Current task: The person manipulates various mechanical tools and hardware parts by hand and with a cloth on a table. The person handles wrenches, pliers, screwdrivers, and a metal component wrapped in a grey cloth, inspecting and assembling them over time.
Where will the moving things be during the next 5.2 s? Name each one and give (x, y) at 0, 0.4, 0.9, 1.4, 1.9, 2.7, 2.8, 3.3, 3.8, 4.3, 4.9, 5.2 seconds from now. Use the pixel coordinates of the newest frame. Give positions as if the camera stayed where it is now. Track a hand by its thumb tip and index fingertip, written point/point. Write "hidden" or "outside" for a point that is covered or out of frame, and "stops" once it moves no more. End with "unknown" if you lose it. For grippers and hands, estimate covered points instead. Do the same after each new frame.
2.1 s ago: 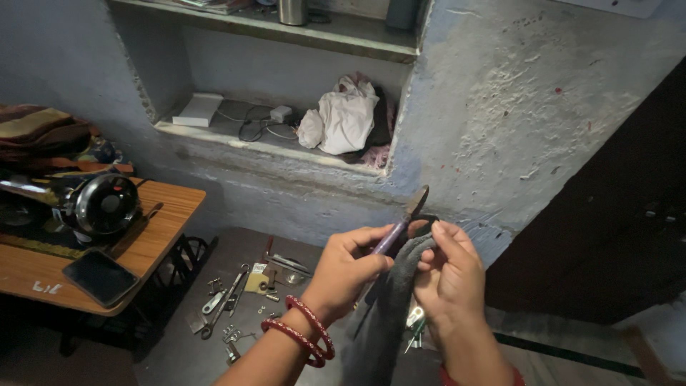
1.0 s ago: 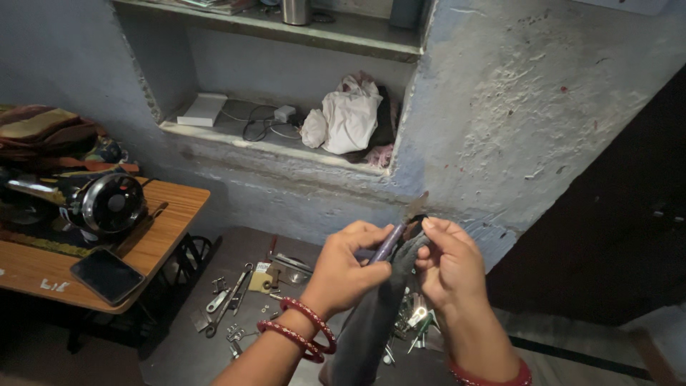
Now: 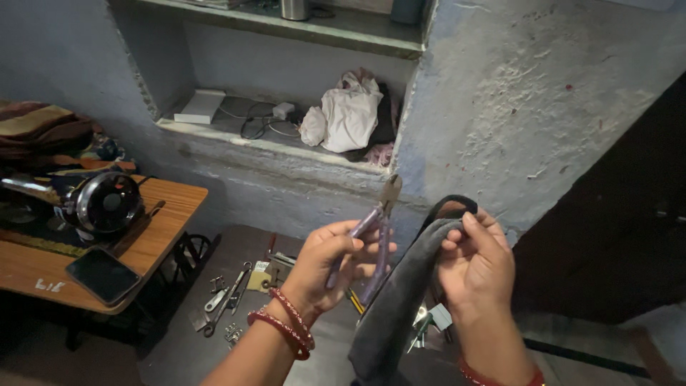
purple-handled cutting pliers: (377, 223) (389, 230) (382, 238) (381, 240) (387, 256) (398, 308) (403, 310) (414, 343) (410, 338) stops
grey cloth: (399, 300) (395, 292) (370, 312) (380, 310) (391, 317) (390, 376) (395, 380) outside outside outside (359, 359) (370, 385)
long offset ring spanner: (226, 299) (226, 299) (226, 299) (226, 299) (226, 299) (226, 299) (226, 299) (226, 299) (226, 299) (226, 299) (226, 299) (241, 306)
left hand: (359, 244)/(379, 225) (371, 261)/(387, 235) (376, 265)/(388, 243) (377, 258)/(381, 245) (385, 271)/(386, 262) (395, 325)/(397, 319) (401, 327)/(403, 320) (409, 366)/(406, 350) (357, 368)/(358, 370) (323, 348)/(322, 347) (242, 336)/(239, 337) (241, 340)/(229, 333)
right hand: (470, 217)/(474, 212) (444, 221)/(450, 209) (403, 256)/(397, 244) (423, 261)/(426, 252) (396, 289)/(395, 282) (392, 351)/(394, 345) (399, 349)/(403, 346) (416, 372)/(412, 379) (417, 366)/(419, 374) (371, 353)/(378, 366) (321, 333)/(328, 328) (328, 371)/(336, 361)

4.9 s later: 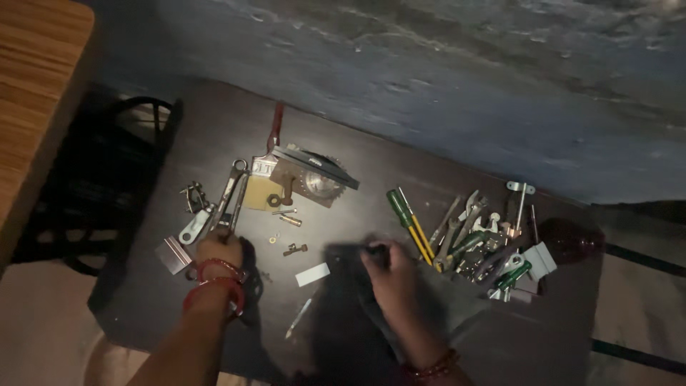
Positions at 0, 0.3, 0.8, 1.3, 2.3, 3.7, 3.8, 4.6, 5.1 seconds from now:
grey cloth: (429, 306) (430, 316) (405, 305) (405, 303) outside hidden hidden hidden hidden
long offset ring spanner: (222, 209) (220, 210) (227, 212) (239, 219) hidden hidden hidden hidden hidden
shorter steel wrench: (238, 202) (238, 202) (240, 207) (250, 210) outside stops
left hand: (233, 235)/(228, 233) (232, 244)/(212, 233) (228, 246)/(217, 238) (245, 241)/(238, 238) outside unknown
right hand: (363, 255)/(373, 246) (366, 289)/(376, 273) (390, 254)/(388, 263) (424, 265)/(417, 259) outside unknown

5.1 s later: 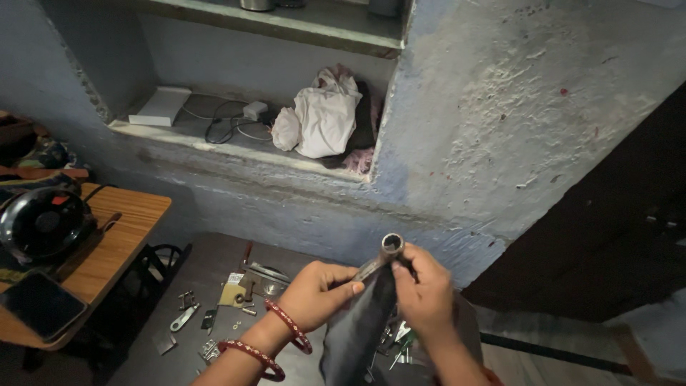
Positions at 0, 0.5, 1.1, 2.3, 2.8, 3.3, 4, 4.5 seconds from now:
grey cloth: (359, 327) (387, 352) (406, 365) (446, 352) (446, 361) (465, 360) (432, 363) (422, 362)
long offset ring spanner: (356, 277) (339, 278) (355, 286) (427, 301) (437, 291) (453, 293) (462, 310) (450, 315)
left hand: (361, 288)/(368, 286) (341, 288)/(353, 274) (360, 297)/(378, 287) (433, 303)/(432, 291) (440, 304)/(441, 291) (455, 306)/(451, 290) (449, 293)/(444, 289) (453, 254)/(442, 264)
right hand: (399, 265)/(399, 251) (400, 295)/(391, 291) (414, 318)/(412, 313) (455, 271)/(453, 267) (477, 282)/(461, 280) (479, 276)/(491, 273) (453, 286)/(468, 289) (438, 300)/(446, 294)

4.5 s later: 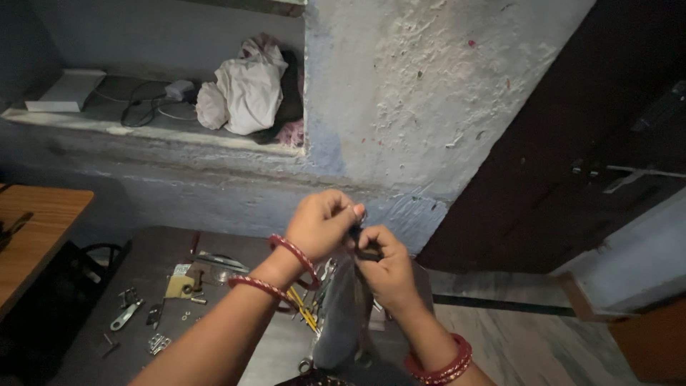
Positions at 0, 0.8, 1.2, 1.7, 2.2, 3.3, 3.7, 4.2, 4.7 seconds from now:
grey cloth: (341, 316) (346, 332) (349, 330) (370, 300) (350, 299) (356, 326) (367, 322) (379, 312) (375, 311)
long offset ring spanner: (364, 268) (334, 229) (333, 230) (345, 258) (343, 235) (331, 229) (337, 239) (368, 272) (373, 278)
left hand: (360, 208)/(352, 220) (309, 158)/(312, 168) (322, 176)/(309, 193) (343, 216)/(335, 216) (339, 200)/(336, 201) (285, 180)/(287, 178) (274, 203)/(278, 209) (352, 281)/(338, 289) (365, 283)/(364, 300)
right hand: (356, 256)/(362, 249) (352, 294)/(367, 291) (372, 300)/(369, 293) (399, 230)/(395, 220) (353, 254)/(353, 229) (366, 275)/(372, 265) (408, 238)/(400, 244) (454, 225)/(431, 236) (462, 237)/(418, 247)

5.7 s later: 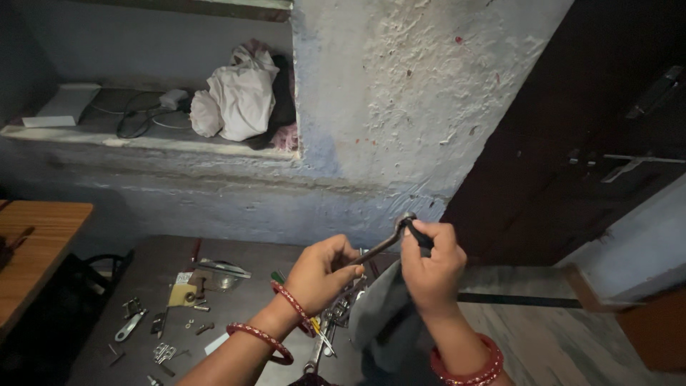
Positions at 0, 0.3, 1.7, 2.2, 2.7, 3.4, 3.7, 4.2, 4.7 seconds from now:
grey cloth: (381, 306) (385, 307) (382, 301) (385, 308) (388, 311) (379, 292) (385, 310) (388, 331) (395, 287)
long offset ring spanner: (359, 259) (362, 263) (357, 258) (360, 260) (362, 261) (361, 253) (343, 252) (329, 246) (328, 247)
left hand: (361, 270)/(355, 266) (362, 271)/(361, 266) (359, 264)/(357, 255) (360, 265)/(358, 260) (357, 267)/(356, 263) (360, 261)/(364, 252) (350, 262)/(348, 250) (337, 253)/(343, 235) (330, 258)/(342, 234)
right hand: (410, 228)/(420, 226) (414, 227)/(421, 226) (411, 238)/(425, 230) (418, 236)/(418, 234) (422, 241)/(412, 241) (409, 239)/(410, 221) (420, 237)/(408, 232) (417, 247)/(401, 246) (410, 240)/(415, 223)

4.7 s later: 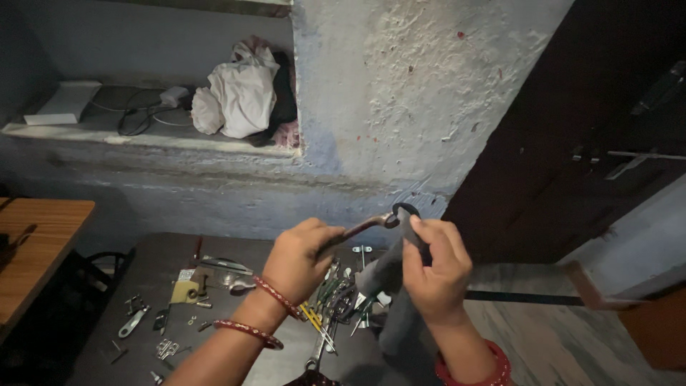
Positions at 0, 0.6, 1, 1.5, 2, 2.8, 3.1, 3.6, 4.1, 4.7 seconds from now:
grey cloth: (394, 284) (374, 318) (379, 308) (385, 312) (384, 317) (388, 302) (378, 302) (369, 313) (377, 308) (368, 315)
long offset ring spanner: (327, 244) (331, 248) (336, 252) (340, 253) (355, 271) (343, 240) (348, 246) (357, 256) stops
left hand: (330, 255)/(342, 231) (340, 250)/(345, 236) (350, 253)/(350, 241) (350, 257)/(349, 244) (364, 283)/(377, 264) (350, 247)/(353, 230) (358, 252)/(362, 232) (361, 260)/(365, 240) (357, 266)/(365, 243) (355, 269)/(363, 250)
right hand: (410, 237)/(415, 219) (405, 242)/(406, 220) (417, 228)/(417, 222) (416, 234)/(400, 227) (416, 250)/(402, 244) (420, 225)/(427, 216) (390, 248)/(403, 235) (390, 241)/(397, 227) (405, 227)/(399, 227) (377, 244)/(391, 242)

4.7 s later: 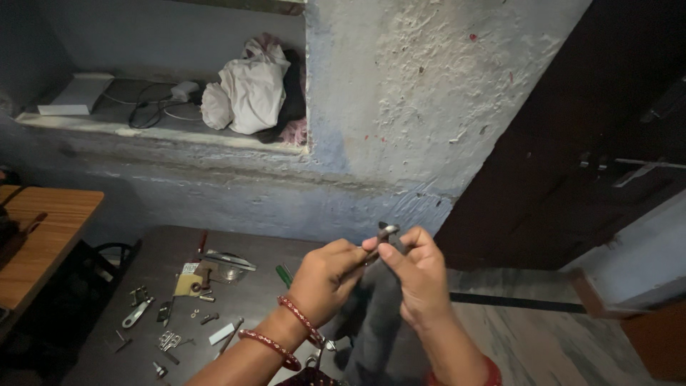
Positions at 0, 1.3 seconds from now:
left hand: (362, 270)/(370, 251) (359, 240)/(352, 236)
right hand: (384, 246)/(398, 244) (356, 275)/(368, 268)

